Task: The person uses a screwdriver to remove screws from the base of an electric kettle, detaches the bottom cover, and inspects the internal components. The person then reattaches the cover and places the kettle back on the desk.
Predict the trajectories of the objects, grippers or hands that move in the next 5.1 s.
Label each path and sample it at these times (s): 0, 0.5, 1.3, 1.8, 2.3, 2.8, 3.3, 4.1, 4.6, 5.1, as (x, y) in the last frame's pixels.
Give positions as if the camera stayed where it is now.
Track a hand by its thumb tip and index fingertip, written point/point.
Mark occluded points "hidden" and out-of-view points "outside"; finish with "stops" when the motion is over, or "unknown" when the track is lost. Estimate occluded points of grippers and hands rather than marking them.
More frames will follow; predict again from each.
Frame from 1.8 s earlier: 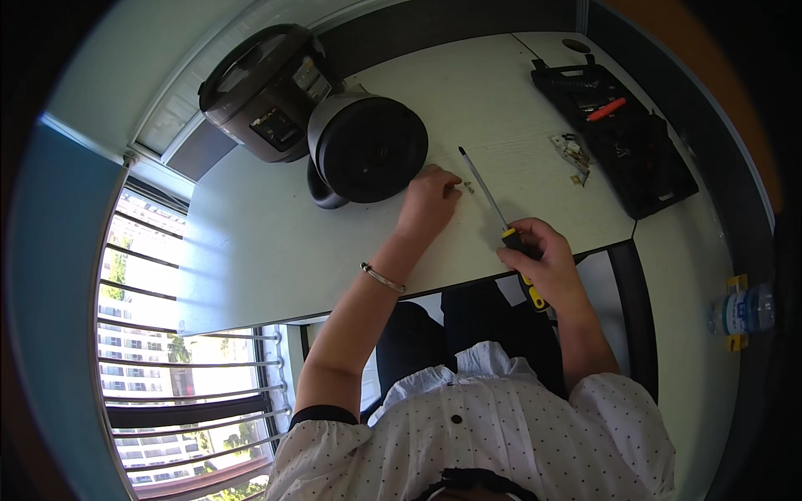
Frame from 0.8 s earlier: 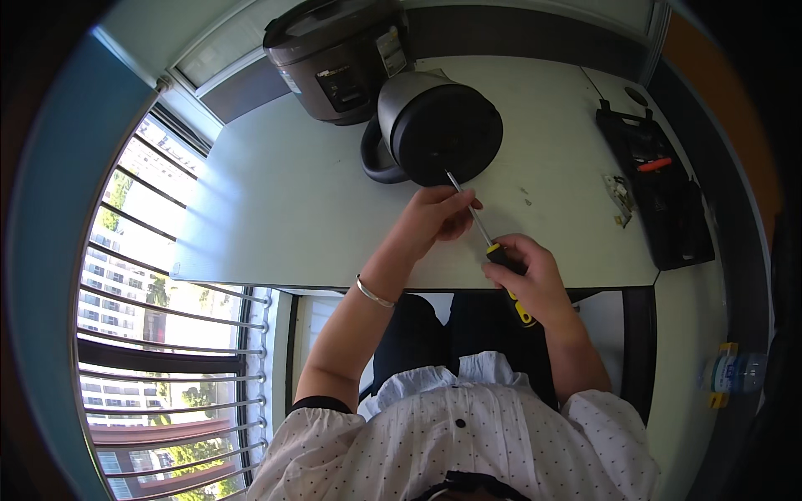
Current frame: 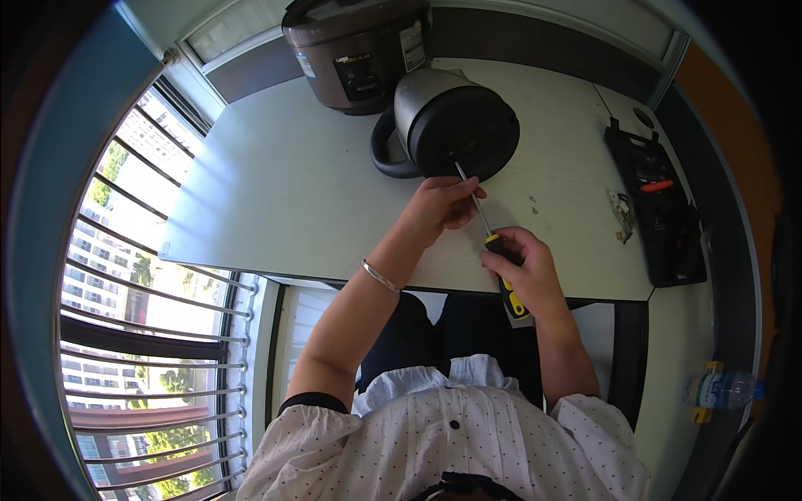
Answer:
left hand: (472, 176)/(479, 197) (469, 174)/(480, 192) (470, 170)/(478, 191) (430, 155)/(399, 144) (428, 159)/(404, 142) (431, 158)/(407, 140) (436, 158)/(416, 149) (478, 169)/(480, 193) (469, 162)/(477, 188) (400, 161)/(391, 149)
right hand: (483, 256)/(488, 238) (495, 266)/(495, 227) (507, 263)/(499, 226) (503, 263)/(502, 224) (496, 269)/(499, 230) (495, 266)/(501, 227) (499, 265)/(495, 223) (500, 272)/(519, 220) (506, 286)/(512, 222) (495, 289)/(503, 235)

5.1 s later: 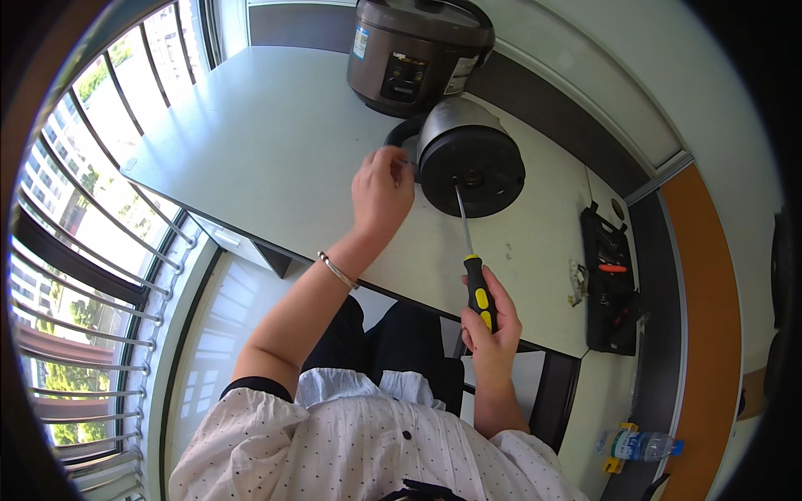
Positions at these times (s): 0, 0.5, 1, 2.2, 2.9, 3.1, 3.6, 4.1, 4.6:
left hand: (410, 170)/(406, 156) (409, 186)/(411, 164) (409, 185)/(411, 164) (477, 209)/(472, 231) (468, 205)/(479, 229) (467, 204)/(479, 227) (475, 204)/(471, 225) stops
right hand: (464, 313)/(484, 268) (468, 312)/(482, 270) (472, 317)/(476, 273) (466, 316)/(496, 277) (464, 312)/(488, 286) (467, 314)/(481, 290) (471, 320)/(464, 291) stops

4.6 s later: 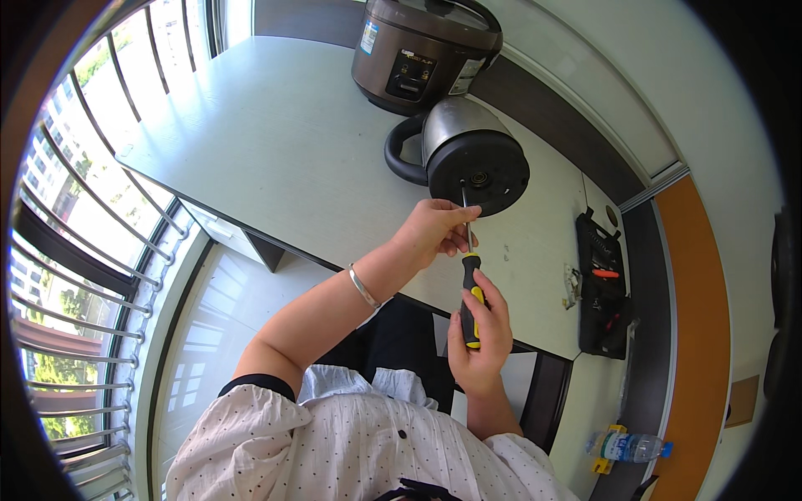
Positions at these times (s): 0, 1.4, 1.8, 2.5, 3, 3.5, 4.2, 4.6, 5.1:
right hand: (458, 313)/(465, 291) (459, 315)/(469, 295) (462, 316)/(468, 294) (455, 318)/(476, 290) (456, 317)/(476, 291) (457, 315)/(477, 289) (466, 322)/(463, 292) (465, 312)/(487, 286) (459, 309)/(472, 290)

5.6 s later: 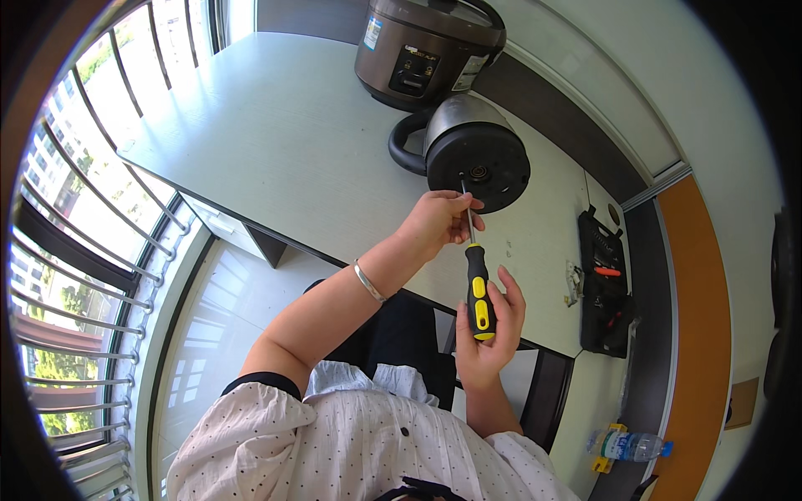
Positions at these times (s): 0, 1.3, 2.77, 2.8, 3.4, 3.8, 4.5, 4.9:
black and yellow screwdriver: (475, 252) (474, 257) (494, 272) (495, 272) (515, 286) (565, 296) (540, 251) (542, 251)
round black kettle bottom cover: (477, 169) (477, 169) (483, 180) stops
left hand: (466, 192)/(479, 208) (469, 195)/(480, 212) (455, 178)/(468, 194) (454, 178)/(467, 194) (463, 193)/(471, 195) (455, 187)/(462, 185) (449, 187)/(455, 185) (451, 190)/(455, 188)
right hand: (459, 307)/(489, 283) (454, 308)/(478, 285) (493, 322)/(514, 298) (494, 323)/(515, 299) (529, 334)/(545, 309) (560, 338)/(574, 322) (531, 283)/(537, 267) (520, 237)/(544, 213)

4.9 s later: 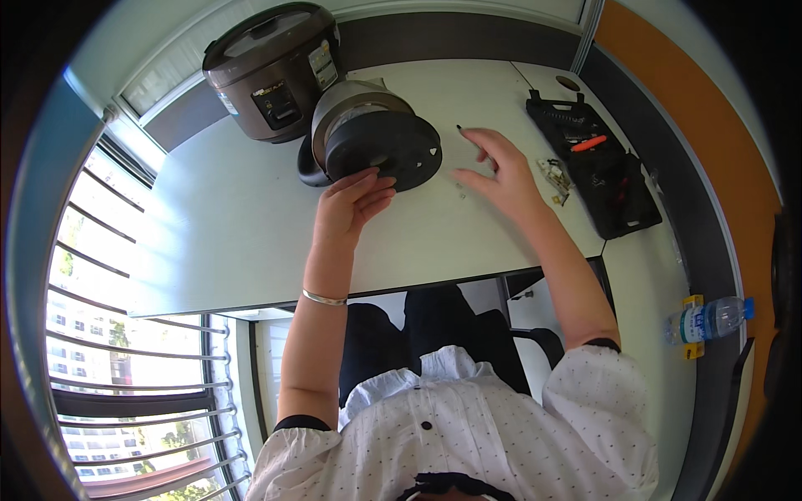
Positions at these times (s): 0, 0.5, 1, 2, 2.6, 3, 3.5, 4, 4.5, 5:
round black kettle bottom cover: (383, 152) (380, 153) (383, 152) (373, 201) (374, 210) (372, 213) (367, 223) (364, 226) stops
left hand: (367, 177)/(375, 172) (449, 216)/(445, 211) (447, 207)/(445, 193) (332, 215)/(328, 186) (335, 226)/(331, 198) (331, 230)/(329, 197) (330, 225)/(320, 194) (327, 219)/(315, 194) stops
right hand: (458, 174)/(466, 136) (419, 151)/(425, 125) (424, 154)/(430, 130) (431, 209)/(413, 177) (436, 218)/(416, 196) (432, 226)/(417, 206) (424, 230)/(417, 195) (448, 178)/(447, 167) (459, 205)/(451, 193) (469, 182)/(463, 178)

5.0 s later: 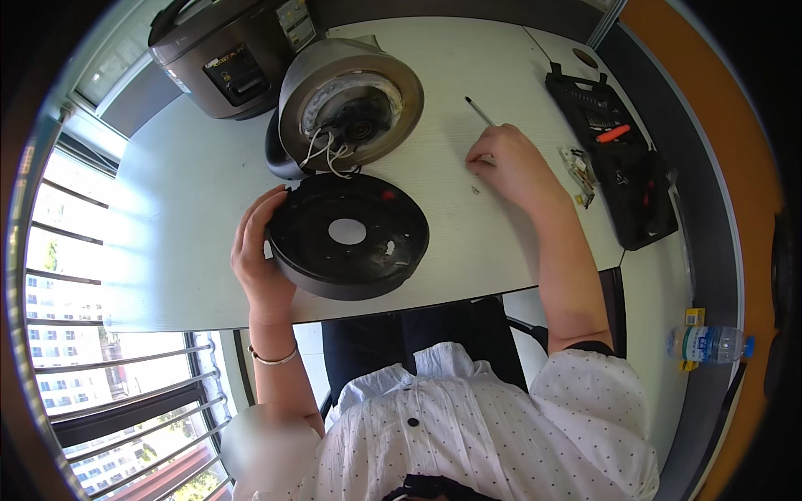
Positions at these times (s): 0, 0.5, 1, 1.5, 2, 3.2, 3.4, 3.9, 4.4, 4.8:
steel electric kettle: (346, 106) (346, 106) (346, 106) (346, 106) (353, 94) (358, 123) stops
round black kettle bottom cover: (347, 235) (352, 235) (356, 232) (357, 225) (363, 221) (347, 263) (346, 267) (344, 272) (351, 275) (353, 273)
left hand: (299, 222)/(284, 194) (299, 221)/(285, 194) (306, 223)/(292, 193) (308, 220)/(296, 188) (308, 215)/(301, 182) (311, 245)/(289, 219) (312, 249)/(289, 218) (315, 254)/(292, 219) (322, 256)/(297, 219) (321, 253)/(300, 218)
right hand: (480, 168)/(472, 162) (481, 186)/(472, 176) (486, 172)/(475, 162) (439, 130)/(445, 92) (430, 78)/(425, 61) (398, 189)/(396, 181) (387, 200)/(375, 185) (379, 209)/(372, 194) (382, 206)/(386, 199) (385, 200)/(387, 197)

